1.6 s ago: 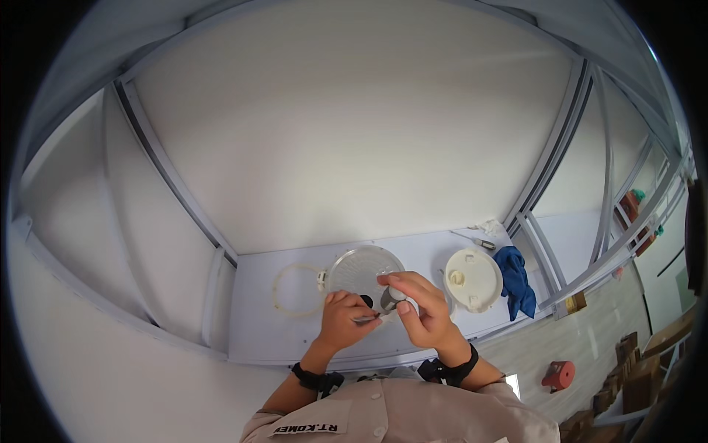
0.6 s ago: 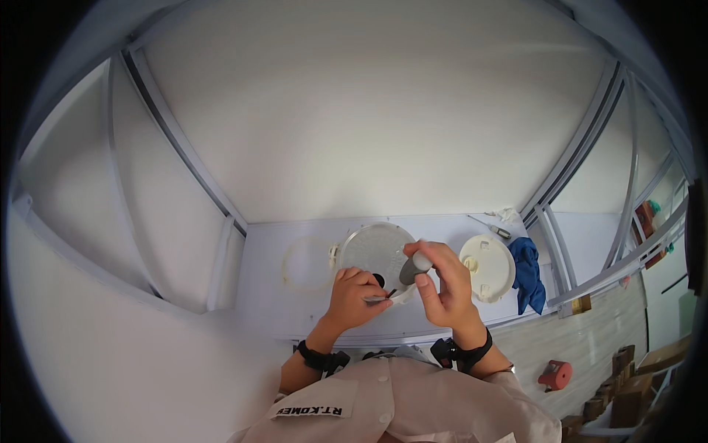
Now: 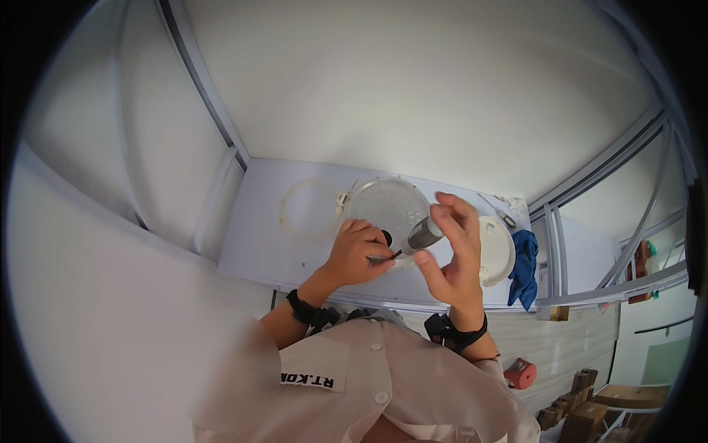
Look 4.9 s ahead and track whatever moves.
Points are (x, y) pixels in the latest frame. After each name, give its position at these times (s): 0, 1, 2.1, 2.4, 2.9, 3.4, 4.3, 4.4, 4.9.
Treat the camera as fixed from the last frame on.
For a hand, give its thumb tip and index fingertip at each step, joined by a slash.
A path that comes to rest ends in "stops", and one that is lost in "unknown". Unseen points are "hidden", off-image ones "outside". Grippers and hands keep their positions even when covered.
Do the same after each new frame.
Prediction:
gray-handled screwdriver: (423, 235) (424, 224) (452, 218) (470, 223) (492, 232) (460, 236) (479, 247) (473, 245) (460, 245)
left hand: (388, 263)/(386, 259) (393, 261)/(387, 255) (398, 252)/(391, 249) (403, 252)/(400, 249) (400, 249)/(400, 247) (365, 237)/(365, 230) (387, 264)/(398, 258) (382, 262)/(392, 259) (360, 255)/(368, 252)
right hand: (421, 243)/(435, 204) (402, 238)/(438, 196) (445, 231)/(487, 188) (467, 228)/(513, 200) (492, 232)/(537, 215) (456, 239)/(481, 203) (484, 254)/(520, 221) (475, 254)/(511, 219) (456, 256)/(496, 222)

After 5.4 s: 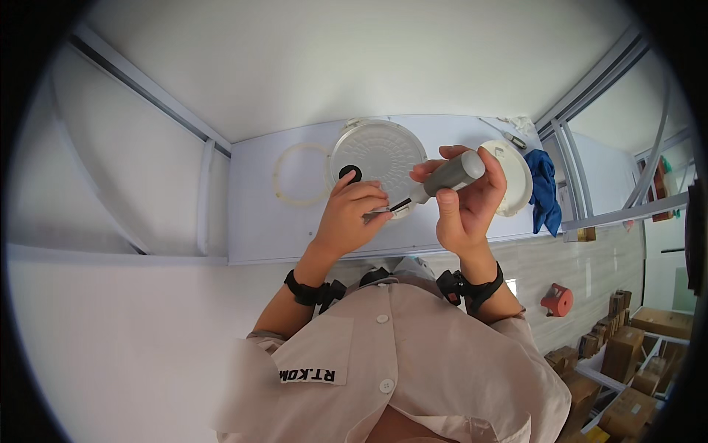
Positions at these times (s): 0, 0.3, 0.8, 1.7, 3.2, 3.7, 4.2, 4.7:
gray-handled screwdriver: (446, 178) (442, 176) (427, 190) (414, 174) (407, 181) (420, 189) (439, 184) (441, 185)
right hand: (439, 194)/(477, 146) (432, 191)/(472, 142) (389, 214)/(453, 171) (396, 196)/(416, 143) (407, 202)/(400, 176) (405, 205)/(412, 166) (428, 200)/(430, 156) (435, 194)/(438, 162)

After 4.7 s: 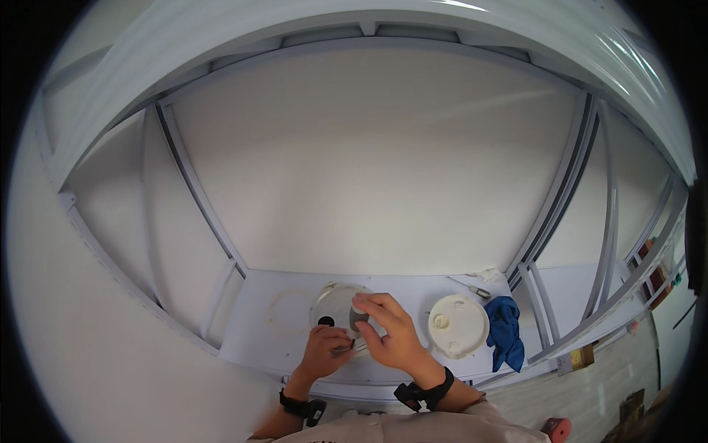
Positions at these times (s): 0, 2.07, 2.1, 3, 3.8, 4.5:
gray-handled screwdriver: (358, 318) (354, 316) (354, 315) (346, 320) (361, 311) (379, 309)
right hand: (358, 325)/(354, 302) (351, 322)/(347, 294) (350, 322)/(346, 293) (338, 333)/(334, 295) (357, 321)/(361, 280) (376, 316)/(384, 280)

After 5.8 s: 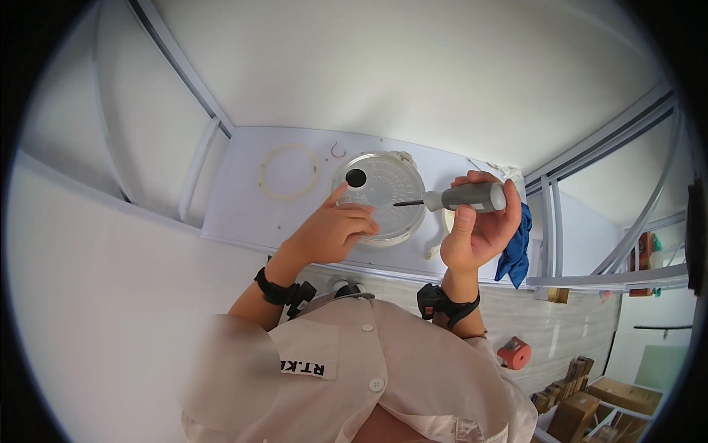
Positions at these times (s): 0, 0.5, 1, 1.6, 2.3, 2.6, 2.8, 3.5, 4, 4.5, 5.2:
gray-handled screwdriver: (461, 198) (446, 196) (420, 193) (402, 196) (397, 197) (393, 199) (390, 199) (391, 198) (378, 201) (387, 200) (385, 201)
round metal cooker lid with white rim: (378, 195) (365, 184) (363, 182) (362, 182) (361, 183) (361, 182) (360, 182) (362, 182) (364, 177) stops
left hand: (360, 234)/(369, 237) (317, 202)/(329, 203) (368, 229)/(363, 218) (366, 227)/(363, 220) stops
right hand: (460, 207)/(509, 176) (441, 205)/(488, 170) (406, 205)/(443, 166) (385, 208)/(419, 169) (382, 210)/(410, 170) (379, 213)/(399, 175) (378, 215)/(390, 175) (373, 210)/(392, 175) (376, 212)/(371, 176) (379, 209)/(385, 173) (381, 209)/(381, 179)

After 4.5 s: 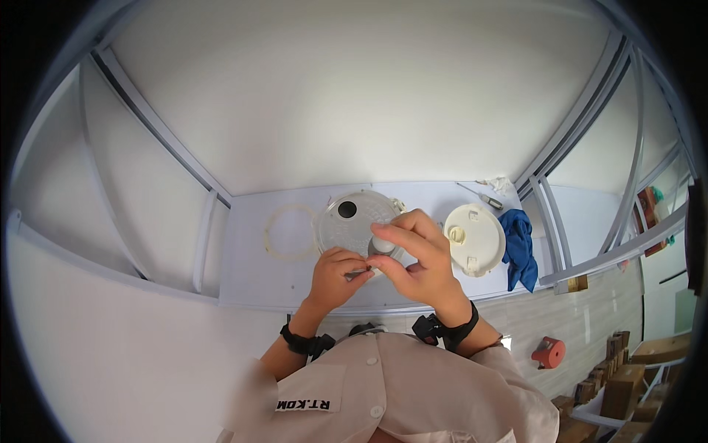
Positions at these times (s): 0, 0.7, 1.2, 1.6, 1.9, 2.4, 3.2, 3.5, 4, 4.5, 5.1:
right hand: (377, 257)/(373, 224) (377, 257)/(370, 231) (373, 265)/(366, 232) (376, 252)/(373, 215) (376, 250)/(373, 215) (386, 245)/(382, 216) (367, 265)/(363, 229) (385, 252)/(377, 221) (380, 251)/(378, 215) (380, 251)/(384, 208) (371, 255)/(379, 196)

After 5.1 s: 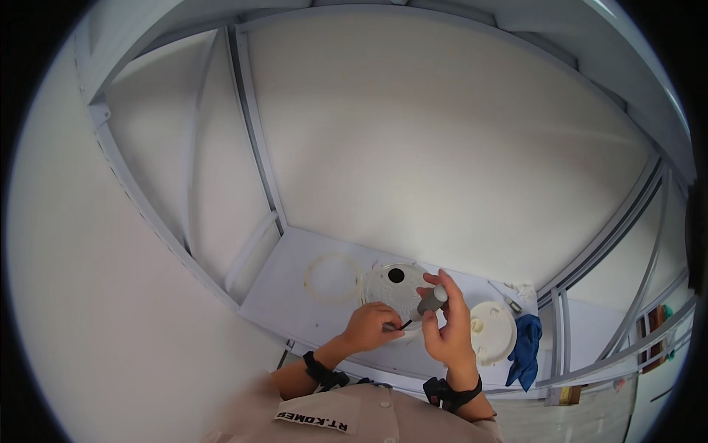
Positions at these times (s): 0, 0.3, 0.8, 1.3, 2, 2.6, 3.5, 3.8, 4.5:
gray-handled screwdriver: (429, 303) (430, 299) (435, 299) (429, 302) (436, 302) (436, 300) (424, 294) (424, 296) (462, 293)
right hand: (414, 314)/(437, 269) (421, 309)/(443, 269) (424, 307)/(447, 270) (418, 317)/(435, 277) (423, 310)/(447, 275) (422, 312)/(446, 275) (417, 308)/(433, 268) (415, 306)/(433, 263) (441, 291)/(476, 269)

